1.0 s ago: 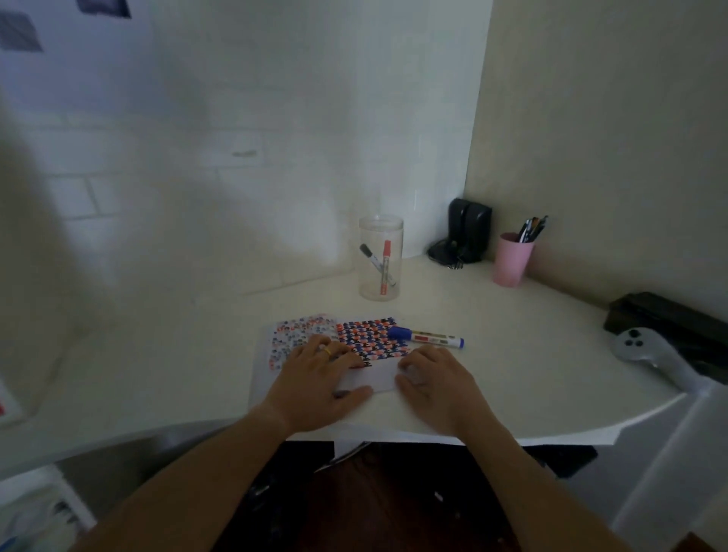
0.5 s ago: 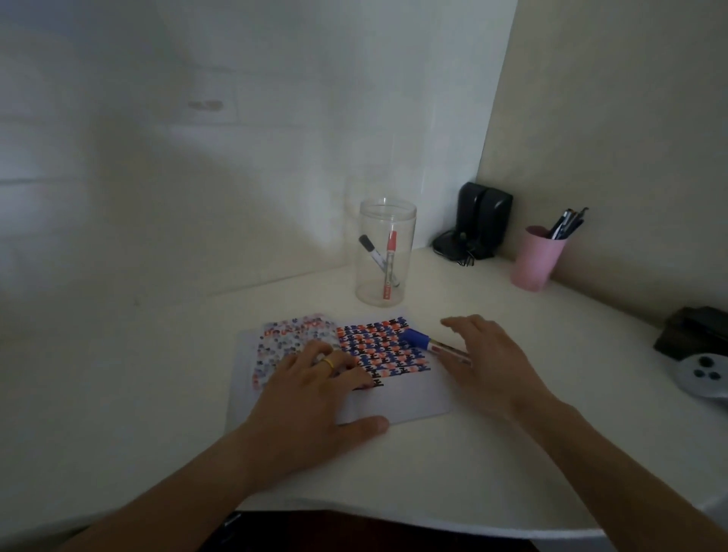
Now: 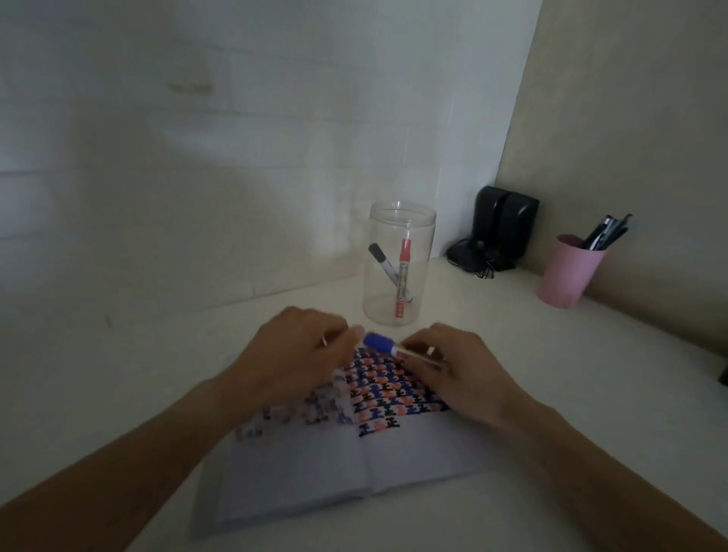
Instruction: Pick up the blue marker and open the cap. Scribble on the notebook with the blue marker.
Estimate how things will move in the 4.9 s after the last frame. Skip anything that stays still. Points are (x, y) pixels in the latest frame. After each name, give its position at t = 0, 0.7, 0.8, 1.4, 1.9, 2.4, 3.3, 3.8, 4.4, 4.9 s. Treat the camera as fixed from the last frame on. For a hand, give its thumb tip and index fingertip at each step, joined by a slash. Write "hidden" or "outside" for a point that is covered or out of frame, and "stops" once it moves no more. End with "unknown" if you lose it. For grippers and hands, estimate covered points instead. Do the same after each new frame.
blue marker with white barrel: (409, 354) (446, 338) (444, 340) (531, 315) (503, 317) (484, 384) (476, 390) (477, 387) (471, 393) (487, 378)
blue marker cap: (379, 343) (393, 351) (392, 354) (348, 330) (369, 387) stops
left hand: (365, 325)/(342, 358) (405, 358)/(404, 338) (404, 359)/(400, 349) (355, 331)/(355, 354) (386, 394)/(393, 372) (386, 400)/(393, 377) stops
right hand: (405, 355)/(399, 347) (415, 323)/(406, 336) (417, 329)/(409, 347) (499, 297)/(499, 311) (455, 324)/(450, 325) (424, 399)/(425, 397) (420, 411)/(420, 407) (422, 405)/(423, 403) (415, 414)/(418, 411) (432, 394)/(430, 395)

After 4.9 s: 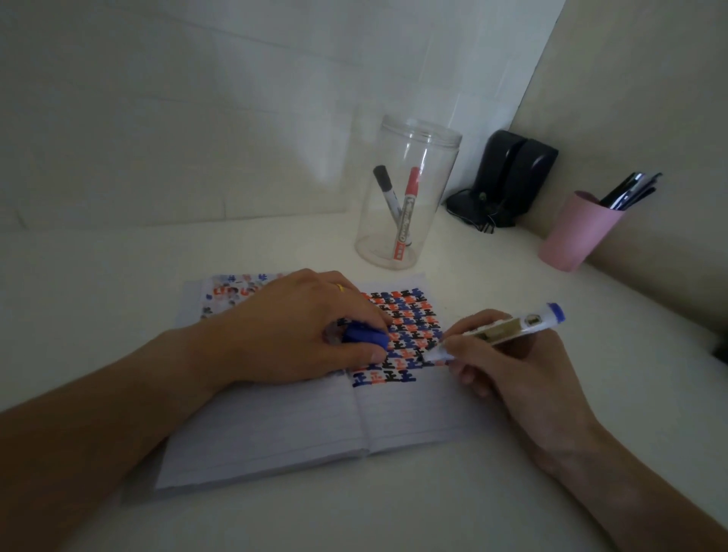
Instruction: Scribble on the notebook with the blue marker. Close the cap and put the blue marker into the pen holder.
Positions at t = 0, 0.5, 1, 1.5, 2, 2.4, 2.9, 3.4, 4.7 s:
blue marker with white barrel: (495, 333) (461, 265) (451, 260) (417, 271) (405, 281) (427, 277) (424, 242) (438, 86) (406, 197)
blue marker cap: (365, 336) (369, 334) (333, 243) (358, 263) (352, 257) (410, 219) (450, 191) (461, 46) (414, 170)
left hand: (389, 350)/(397, 323) (392, 351)/(395, 328) (330, 250)/(349, 223) (346, 271)/(377, 241) (355, 257)/(365, 259) (413, 229)/(405, 244) (326, 226)/(321, 237) (325, 232)/(319, 238) (369, 328)/(376, 301)
right hand: (445, 344)/(444, 345) (428, 264)/(424, 269) (450, 260)/(433, 253) (430, 273)/(411, 261) (414, 298)/(402, 268) (424, 300)/(428, 263) (426, 250)/(450, 184) (452, 78)/(476, 26) (427, 341)/(429, 327)

